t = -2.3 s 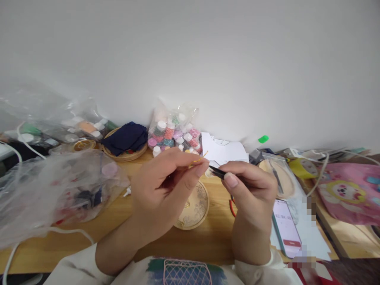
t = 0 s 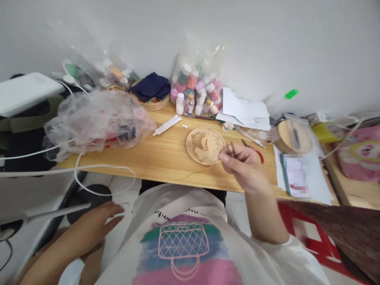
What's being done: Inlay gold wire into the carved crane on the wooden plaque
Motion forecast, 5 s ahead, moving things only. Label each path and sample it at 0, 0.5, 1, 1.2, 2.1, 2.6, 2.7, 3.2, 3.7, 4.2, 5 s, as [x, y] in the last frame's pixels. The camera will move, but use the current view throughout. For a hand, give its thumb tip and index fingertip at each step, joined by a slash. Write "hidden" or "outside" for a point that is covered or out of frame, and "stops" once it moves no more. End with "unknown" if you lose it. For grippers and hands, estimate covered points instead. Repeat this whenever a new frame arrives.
black tweezers: [232, 152] [217, 162] [225, 149] [224, 149] [226, 149] [226, 149] [226, 148] [224, 147] [222, 147] [228, 152] [243, 145]
thin gold wire: [205, 168] [204, 167] [213, 153] [217, 145] [223, 142] [223, 142] [223, 142] [219, 142] [218, 141] [218, 140] [234, 152]
right hand: [221, 155]/[223, 161] [209, 162]/[208, 167] [222, 148]/[215, 153] [225, 151]/[221, 151] [227, 149]/[224, 153] [227, 148]/[224, 155] [227, 148]/[224, 155] [225, 146]/[222, 154] [223, 146]/[222, 155] [227, 145]/[223, 153] [236, 151]/[229, 147]

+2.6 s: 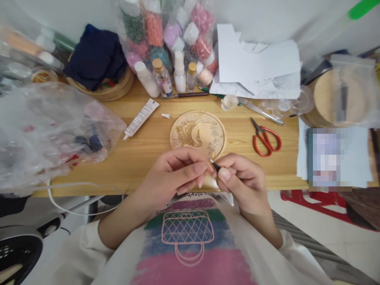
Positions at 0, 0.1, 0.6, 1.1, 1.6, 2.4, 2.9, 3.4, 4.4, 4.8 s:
black tweezers: [217, 169] [217, 169] [213, 166] [211, 164] [222, 170] [244, 175] [247, 177] [257, 185] [259, 185] [259, 177]
thin gold wire: [211, 159] [210, 159] [206, 156] [203, 155] [203, 154] [226, 189] [226, 194] [228, 193] [227, 187] [226, 178]
left hand: [214, 163]/[208, 174] [209, 163]/[207, 172] [192, 166]/[206, 163] [196, 164]/[206, 161] [190, 160]/[200, 160] [213, 196]/[219, 202] [211, 200]/[217, 205] [210, 199]/[218, 200] [212, 192]/[219, 192] [211, 186]/[218, 182]
right hand: [217, 170]/[214, 178] [218, 170]/[214, 179] [215, 166]/[212, 177] [212, 165]/[212, 178] [219, 161]/[214, 171] [230, 188]/[218, 177] [227, 194]/[226, 186] [230, 197]/[230, 186] [228, 187]/[230, 183] [229, 177]/[232, 177]

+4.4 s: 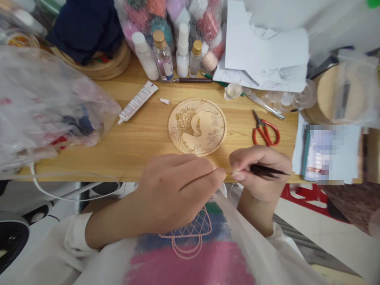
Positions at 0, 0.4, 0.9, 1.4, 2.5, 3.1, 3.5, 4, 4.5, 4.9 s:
black tweezers: [264, 171] [264, 164] [207, 168] [191, 169] [226, 144] [213, 177] [221, 162] [217, 145] [223, 143] [221, 140]
thin gold wire: [229, 173] [228, 165] [189, 172] [180, 166] [166, 137] [168, 140] [170, 131] [173, 134] stops
round wooden plaque with carved crane: [197, 127] [197, 127] [197, 127] [197, 127] [198, 132] [198, 147] [198, 146] [196, 146] [194, 143] [193, 142]
left hand: [213, 178]/[220, 179] [213, 172]/[219, 169] [182, 170]/[183, 173] [173, 165]/[176, 169] [160, 141]/[169, 137] [161, 147]/[169, 142] [163, 139]/[169, 136] [167, 140]/[171, 137] [166, 141]/[174, 138] [167, 143]/[176, 139]
right hand: [230, 173]/[233, 170] [231, 164]/[234, 164] [198, 171]/[197, 174] [187, 165]/[186, 169] [219, 143]/[225, 133] [205, 171]/[223, 159] [212, 159]/[214, 156] [212, 145]/[209, 133] [223, 136]/[213, 126] [212, 143]/[208, 132]

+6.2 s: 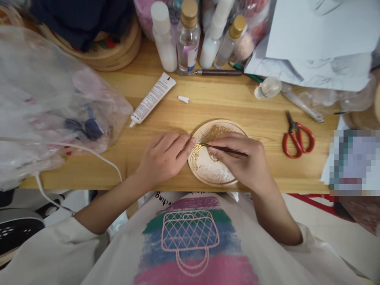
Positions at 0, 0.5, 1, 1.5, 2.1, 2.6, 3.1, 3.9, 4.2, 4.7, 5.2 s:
black tweezers: [224, 149] [224, 150] [223, 152] [223, 152] [233, 152] [235, 153] [234, 154] [225, 152] stops
right hand: [210, 149]/[205, 148] [210, 148]/[206, 149] [210, 150]/[206, 149] [211, 150]/[205, 149] [218, 151]/[214, 149] [219, 154]/[215, 150] [219, 154]/[214, 150] [211, 151]/[206, 149] stops

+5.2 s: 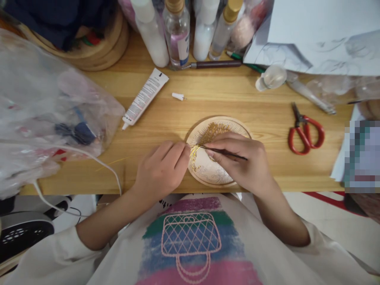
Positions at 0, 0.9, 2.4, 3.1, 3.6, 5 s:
black tweezers: [223, 152] [217, 154] [216, 152] [233, 151] [286, 136] [267, 142]
right hand: [209, 151]/[202, 150] [203, 154]/[197, 153] [202, 151]/[196, 153] [215, 151]/[210, 148] [269, 131]/[269, 121] [294, 142]/[312, 140]

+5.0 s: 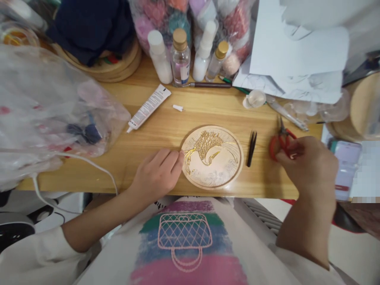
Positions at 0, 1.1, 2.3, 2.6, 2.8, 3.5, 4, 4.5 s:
thin gold wire: [184, 152] [184, 152] [182, 152] [182, 152] [182, 151] [204, 113] hidden [258, 64]
red-handled scissors: [284, 141] [222, 162] [200, 161] [199, 161] [200, 160] hidden hidden [344, 99]
left hand: [180, 158]/[182, 156] [180, 159]/[182, 155] [181, 160]/[181, 156] [181, 160]/[181, 156] [181, 160]/[181, 157] [202, 123]/[204, 102] unknown
right hand: [276, 153]/[289, 151] [231, 168]/[220, 160] [201, 165]/[198, 164] [199, 165]/[197, 166] [201, 156]/[197, 164] unknown

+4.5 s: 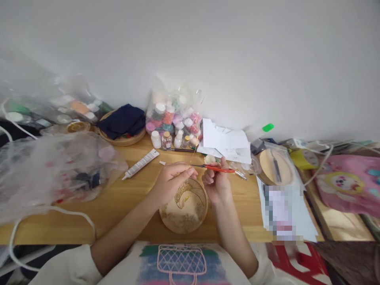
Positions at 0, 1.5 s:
thin gold wire: [194, 152] [190, 171]
red-handled scissors: [215, 168] [231, 194]
right hand: [226, 150]/[212, 166] [233, 197]/[222, 190]

